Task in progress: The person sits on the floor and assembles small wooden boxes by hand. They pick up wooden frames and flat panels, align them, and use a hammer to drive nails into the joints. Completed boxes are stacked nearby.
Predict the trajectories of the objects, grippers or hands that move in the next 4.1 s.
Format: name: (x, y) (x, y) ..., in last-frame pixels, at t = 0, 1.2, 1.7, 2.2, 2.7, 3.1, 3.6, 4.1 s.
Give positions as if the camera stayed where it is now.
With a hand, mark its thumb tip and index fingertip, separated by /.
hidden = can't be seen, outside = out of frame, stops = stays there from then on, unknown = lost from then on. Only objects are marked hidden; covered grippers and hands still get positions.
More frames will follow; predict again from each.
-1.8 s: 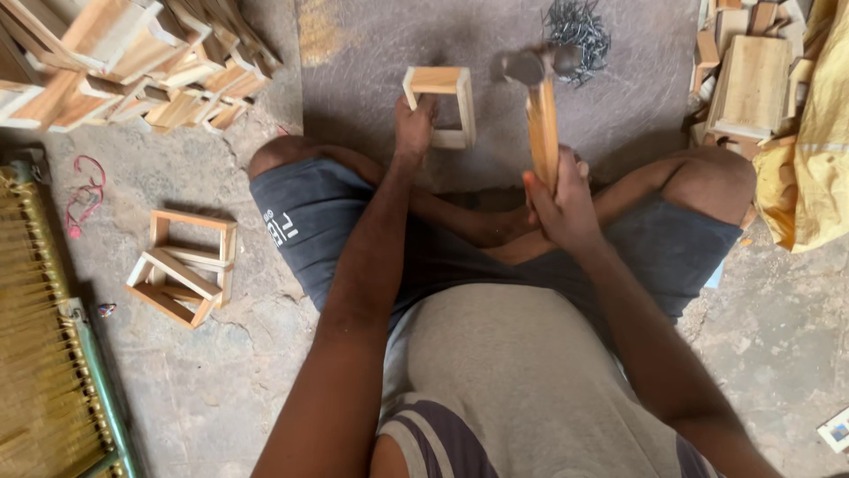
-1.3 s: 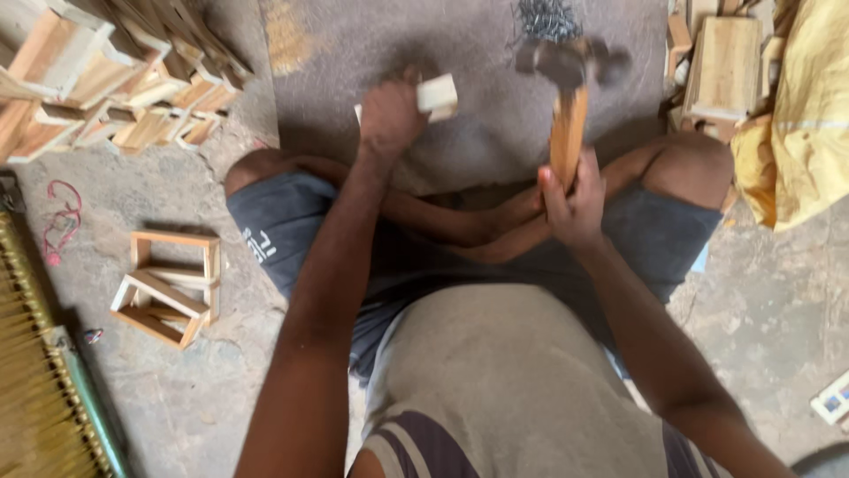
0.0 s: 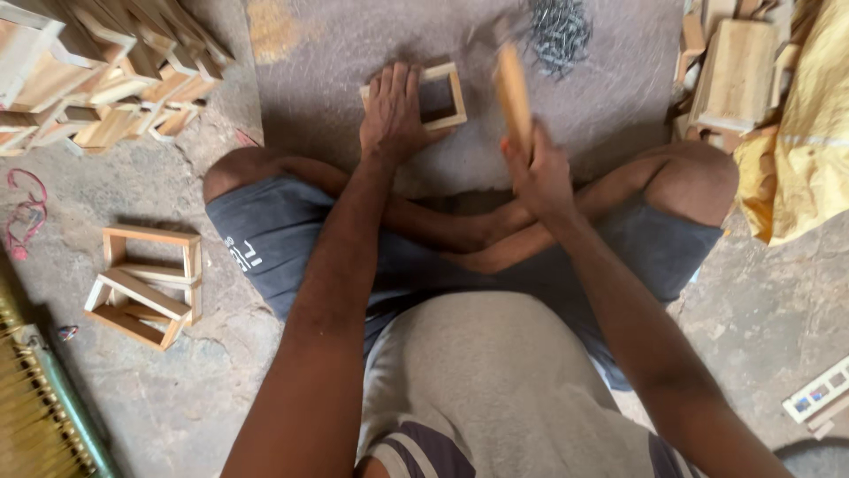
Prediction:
wooden-handled hammer: (513, 86) (518, 204) stops
small wooden box frame: (415, 104) (423, 114) (423, 114) (423, 114) (402, 109) (404, 126) (390, 100) (391, 92)
flat wooden panel: (738, 72) outside (443, 75) (404, 70) (406, 94) (402, 111) (387, 83) (386, 80)
left hand: (452, 126)/(415, 58) (380, 106)/(350, 62) (361, 100)/(390, 80) (404, 134)/(385, 62) (379, 134)/(385, 81) (375, 138)/(380, 91) (358, 123)/(354, 116) (347, 120)/(341, 109)
right hand: (508, 145)/(520, 130) outside/(833, 57) (463, 139)/(471, 79) (400, 167)/(399, 150) (434, 132)/(416, 63) (429, 141)/(408, 87) (431, 126)/(430, 100) (437, 121)/(438, 99)

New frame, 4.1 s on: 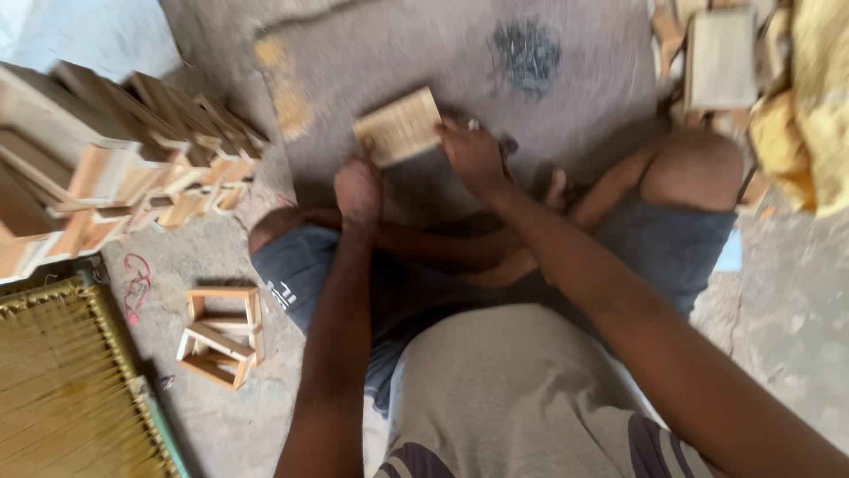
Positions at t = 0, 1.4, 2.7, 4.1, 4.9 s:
wooden-handled hammer: (508, 153) (508, 153) (508, 153) (495, 173) (478, 116)
small wooden box frame: (401, 135) (401, 131) (379, 128) (381, 117) (392, 119)
flat wooden panel: (398, 126) (400, 121) (377, 122) (381, 112) (391, 114)
left hand: (372, 167)/(366, 159) (404, 146)/(366, 113) (452, 79)/(447, 62) (412, 87)/(410, 85) (390, 90)/(393, 77)
right hand: (443, 150)/(439, 131) (437, 147)/(433, 132) (428, 142)/(428, 122) (484, 188)/(501, 176) (478, 140)/(483, 122)

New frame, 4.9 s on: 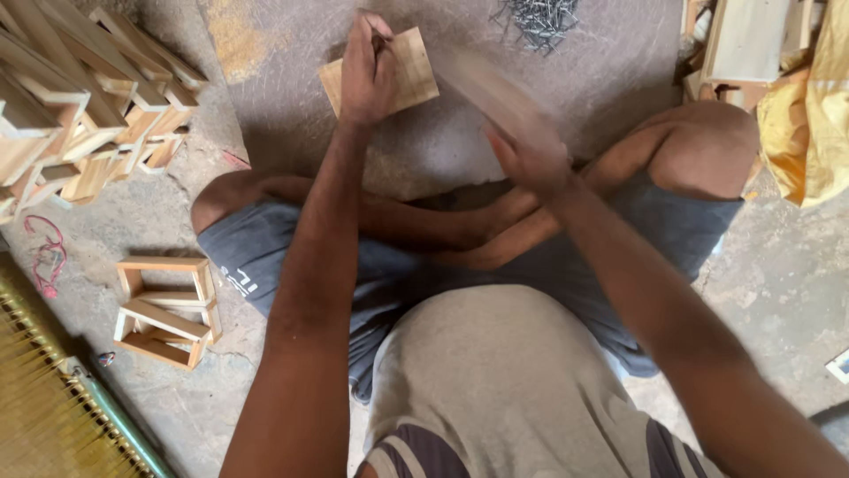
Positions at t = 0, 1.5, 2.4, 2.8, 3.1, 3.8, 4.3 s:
wooden-handled hammer: (497, 104) (474, 149) (474, 109) (432, 113) (490, 85) (509, 178) (498, 129)
small wooden box frame: (381, 82) (379, 77) (383, 67) (392, 61) (387, 61) (392, 64) (377, 97)
flat wooden panel: (379, 76) (378, 71) (381, 61) (392, 54) (387, 54) (391, 58) (375, 90)
left hand: (379, 45)/(384, 29) (366, 96)/(364, 92) (385, 109)/(347, 48) (387, 112)/(347, 39) (378, 108)/(347, 41) (428, 63)/outside (361, 116)/(348, 114)
right hand: (492, 129)/(499, 107) (471, 170)/(485, 170) (486, 172)/(493, 147) (468, 150)/(472, 130) (490, 134)/(498, 113) (488, 155)/(505, 133) (427, 90)/(428, 65)

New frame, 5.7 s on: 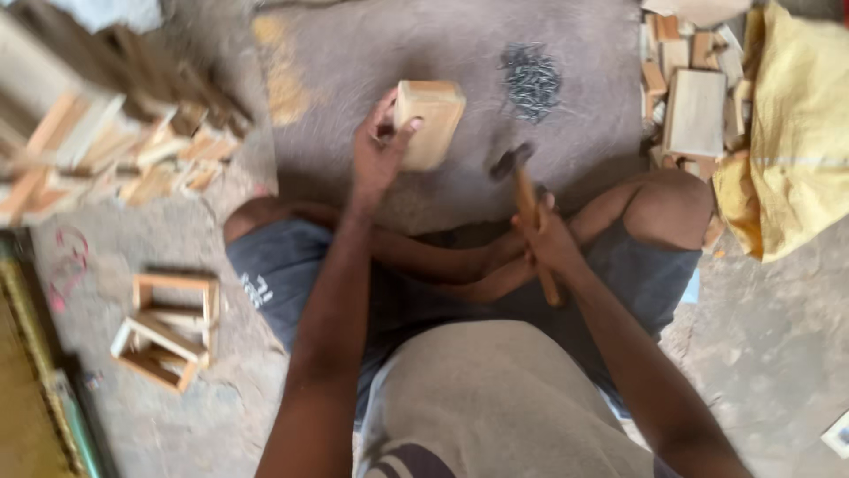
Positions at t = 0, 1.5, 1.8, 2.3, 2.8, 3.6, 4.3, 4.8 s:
wooden-handled hammer: (527, 206) (511, 186) (503, 110) (524, 120) (513, 194) (493, 177) (465, 139) (573, 145)
small wooden box frame: (427, 122) (409, 122) (408, 118) (417, 118) (405, 118) (413, 111) (396, 110) (411, 105)
flat wooden panel: (431, 130) (408, 117) (407, 114) (418, 113) (403, 114) (412, 106) (395, 105) (412, 99)
left hand: (417, 117)/(401, 85) (440, 91)/(439, 87) (439, 91)/(438, 87) (416, 82)/(422, 64) (472, 87)/(468, 72) (394, 134)/(397, 128) (400, 133)/(400, 127) (404, 151)/(374, 91)
right hand: (511, 207)/(517, 200) (501, 192)/(505, 196) (498, 150)/(509, 134) (511, 145)/(521, 135) (511, 213)/(517, 218) (489, 195)/(497, 202) (475, 193)/(482, 174) (513, 211)/(519, 186)

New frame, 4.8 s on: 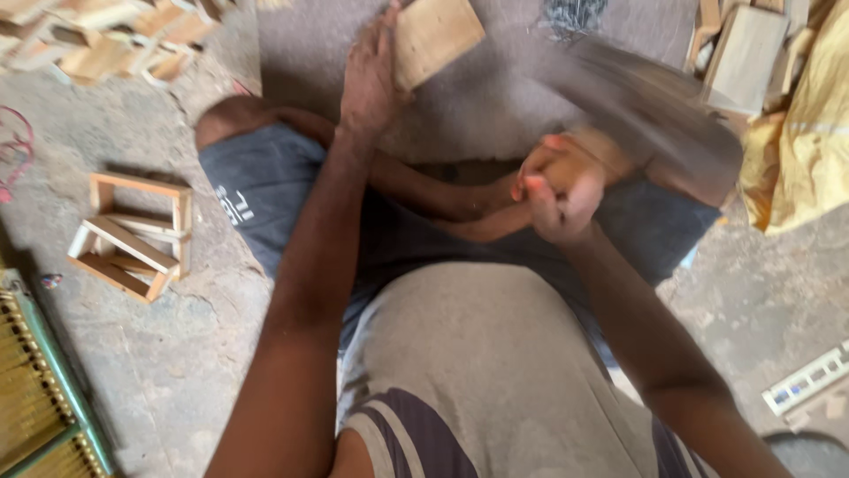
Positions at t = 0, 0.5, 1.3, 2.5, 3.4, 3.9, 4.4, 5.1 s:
wooden-handled hammer: (610, 119) (529, 104) (534, 66) (531, 144) (478, 24) (533, 73) (510, 177) (507, 189)
small wooden box frame: (430, 44) (417, 66) (411, 30) (431, 61) (423, 52) (421, 45) (398, 48) outside
flat wooden panel: (431, 37) (421, 63) (414, 38) (431, 63) (428, 67) (421, 52) (410, 74) outside
left hand: (413, 97)/(391, 19) (415, 89)/(401, 39) (408, 41)/(390, 24) (426, 50)/(391, 13) (415, 54)/(394, 39) (413, 46)/(389, 33) (389, 70)/(362, 31) outside
right hand: (529, 183)/(540, 157) (517, 154)/(529, 135) (528, 149)/(546, 128) (531, 185)/(545, 153) (509, 103)/(511, 44) (527, 133)/(540, 97) (505, 187)/(519, 158) (503, 196)/(516, 165)

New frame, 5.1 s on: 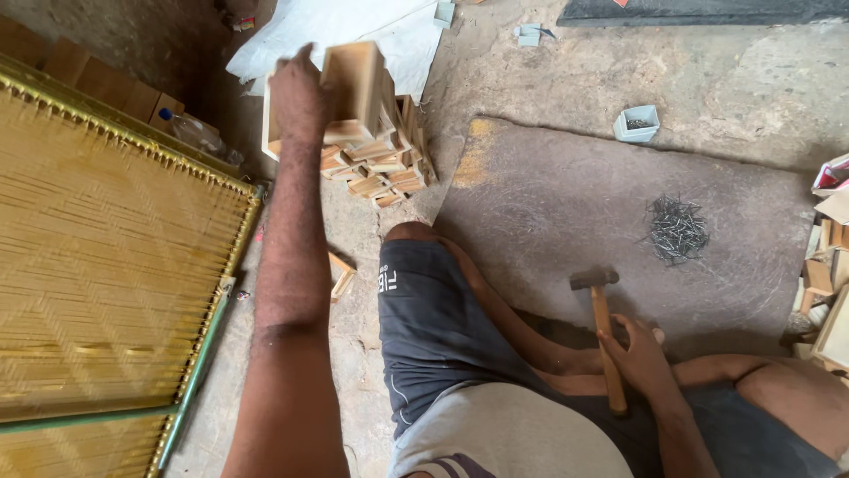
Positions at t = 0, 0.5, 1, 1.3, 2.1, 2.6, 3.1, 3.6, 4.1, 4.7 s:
wooden-handled hammer: (604, 329) (603, 324) (603, 324) (613, 317) (608, 303) (608, 303) (608, 303) (613, 321) (643, 283) (648, 270)
small wooden box frame: hidden hidden (270, 273) (340, 247) (556, 279) (559, 275) (541, 282) (559, 234) (544, 228) (550, 221)
left hand: (321, 77)/(311, 41) (249, 176)/(225, 168) (300, 264)/(274, 268) (339, 279)/(336, 267) (558, 276)/(560, 269) (566, 273)/(565, 271) (560, 265)/(559, 263) (553, 236)/(552, 217) (546, 220)/(543, 219) (572, 249)/(566, 200)
right hand: (599, 332)/(616, 314) (611, 328)/(626, 314) (601, 310)/(611, 290) (598, 299)/(599, 284) (577, 328)/(581, 304) (579, 327)/(585, 309) (562, 326)/(565, 309) (595, 326)/(620, 313) (613, 312)/(621, 314) (624, 301)/(633, 301)

